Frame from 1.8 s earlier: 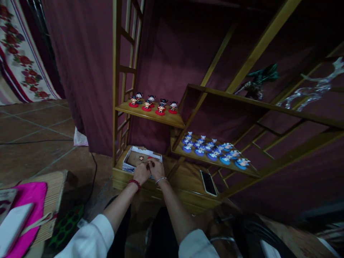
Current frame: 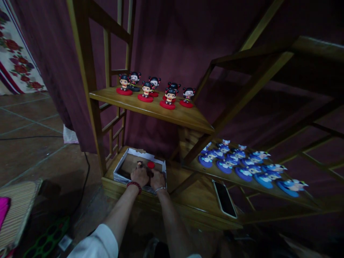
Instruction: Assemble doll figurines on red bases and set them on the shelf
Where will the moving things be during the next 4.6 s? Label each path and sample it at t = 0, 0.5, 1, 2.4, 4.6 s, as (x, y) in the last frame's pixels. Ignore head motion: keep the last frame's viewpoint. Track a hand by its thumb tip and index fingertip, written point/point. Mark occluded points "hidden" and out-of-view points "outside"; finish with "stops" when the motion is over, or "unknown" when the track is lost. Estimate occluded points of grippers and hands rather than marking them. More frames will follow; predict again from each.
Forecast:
left hand: (146, 174)/(146, 171) (146, 174)/(145, 171) (147, 174)/(147, 172) (140, 169)/(141, 165) (139, 172)/(142, 168)

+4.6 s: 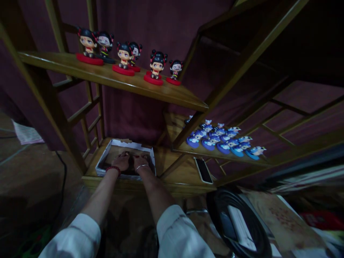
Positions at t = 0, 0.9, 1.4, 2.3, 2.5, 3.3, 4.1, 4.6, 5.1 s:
right hand: (137, 162)/(133, 160) (138, 164)/(135, 160) (135, 167)/(135, 163) (130, 167)/(130, 161) (129, 167)/(130, 161) stops

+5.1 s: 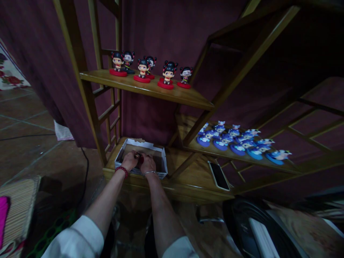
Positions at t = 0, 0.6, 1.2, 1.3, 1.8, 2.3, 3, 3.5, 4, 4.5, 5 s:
black-haired doll figurine: (137, 156) (138, 154) (139, 155) (139, 155) (139, 154) (140, 154) (146, 152) (146, 152) (146, 154) (144, 154) (142, 156)
round red base: (141, 160) (142, 157) (143, 158) (143, 157) (144, 156) (145, 155) (141, 155) (140, 155) (140, 157) (134, 158) (133, 164)
left hand: (137, 157)/(138, 156) (139, 157)/(139, 154) (141, 155)/(140, 154) (141, 155)/(140, 154) (142, 153)/(141, 153) (139, 153)/(142, 152) (141, 158)/(143, 153) (141, 160)/(144, 153) (142, 162)/(143, 153) (139, 163)/(136, 154) (131, 163)/(131, 158)
right hand: (140, 164)/(140, 156) (140, 161)/(141, 151) (140, 159)/(140, 153) (139, 159)/(140, 153) (141, 157)/(140, 152) (141, 155)/(142, 152) (146, 150)/(145, 150) (146, 151)/(145, 151) (145, 154)/(146, 154) (141, 155)/(146, 151) (137, 159)/(142, 153)

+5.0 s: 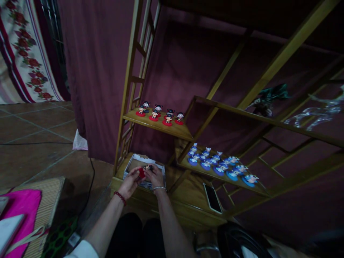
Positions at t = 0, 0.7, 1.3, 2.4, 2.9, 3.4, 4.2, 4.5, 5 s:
black-haired doll figurine: (148, 168) (151, 169) (154, 172) (153, 177) (151, 179) (147, 184) stops
round red base: (141, 173) (143, 176) (145, 179) (145, 182) (142, 181) (139, 186) stops
left hand: (141, 172)/(140, 168) (141, 176)/(142, 169) (144, 181)/(145, 171) (143, 185)/(145, 174) (140, 182)/(142, 177) (136, 185)/(140, 185) (136, 191)/(138, 184) stops
right hand: (145, 169)/(148, 165) (148, 171)/(149, 166) (151, 173)/(151, 167) (151, 177)/(151, 173) (151, 177)/(149, 178) (148, 181)/(146, 186) (143, 187)/(143, 183) stops

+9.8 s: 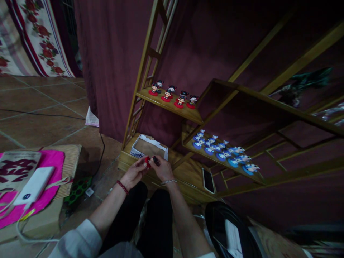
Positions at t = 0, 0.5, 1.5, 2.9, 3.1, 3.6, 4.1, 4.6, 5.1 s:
black-haired doll figurine: (154, 160) (154, 160) (154, 160) (157, 156) (158, 155) (163, 153) (165, 150) (168, 149) (172, 144)
round red base: (147, 163) (147, 163) (148, 164) (154, 159) (156, 159) (160, 155) (163, 153) (166, 152) (170, 147)
left hand: (147, 165)/(147, 157) (147, 165)/(147, 157) (148, 166)/(149, 158) (154, 162)/(153, 154) (155, 162)/(155, 153) (160, 159)/(160, 152) (163, 155)/(162, 149) (166, 154)/(164, 148) (170, 149)/(166, 143)
right hand: (151, 161)/(151, 160) (151, 161)/(149, 158) (151, 162)/(150, 158) (154, 163)/(155, 157) (156, 162)/(156, 156) (160, 160)/(162, 150) (163, 158)/(165, 149) (165, 156)/(167, 148) (169, 151)/(171, 142)

